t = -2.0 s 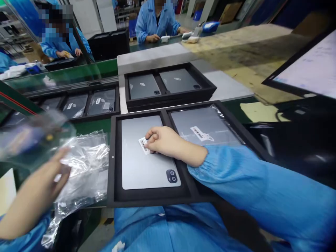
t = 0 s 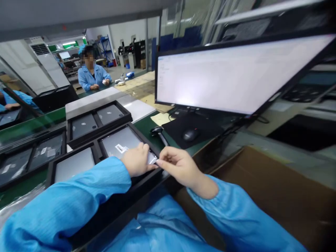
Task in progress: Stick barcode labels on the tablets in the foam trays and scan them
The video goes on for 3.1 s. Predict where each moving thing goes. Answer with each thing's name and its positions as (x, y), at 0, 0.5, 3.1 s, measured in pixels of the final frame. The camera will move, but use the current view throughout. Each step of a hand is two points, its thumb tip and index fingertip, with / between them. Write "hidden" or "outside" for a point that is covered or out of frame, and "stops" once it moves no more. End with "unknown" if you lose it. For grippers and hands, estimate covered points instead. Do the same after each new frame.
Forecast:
grey tablet: (123, 147) (123, 147) (131, 158)
white barcode label: (121, 148) (119, 149) (150, 123)
clear plastic film: (126, 148) (115, 158) hidden
left hand: (156, 166)/(147, 154) (114, 165)/(112, 169) (145, 151)/(145, 152)
right hand: (153, 161)/(161, 164) (135, 152)/(138, 149) (146, 122)/(150, 120)

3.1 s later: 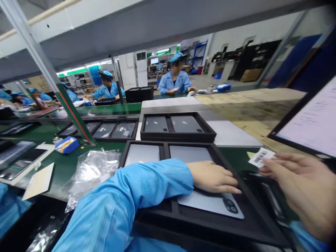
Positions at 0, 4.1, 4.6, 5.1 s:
grey tablet: (205, 181) (191, 114) stops
black foam tray with tablets: hidden (140, 112) (129, 108) (116, 103)
right hand: (261, 154)/(271, 155) (174, 164)/(176, 166) (176, 166)/(175, 166) (186, 151)/(182, 145)

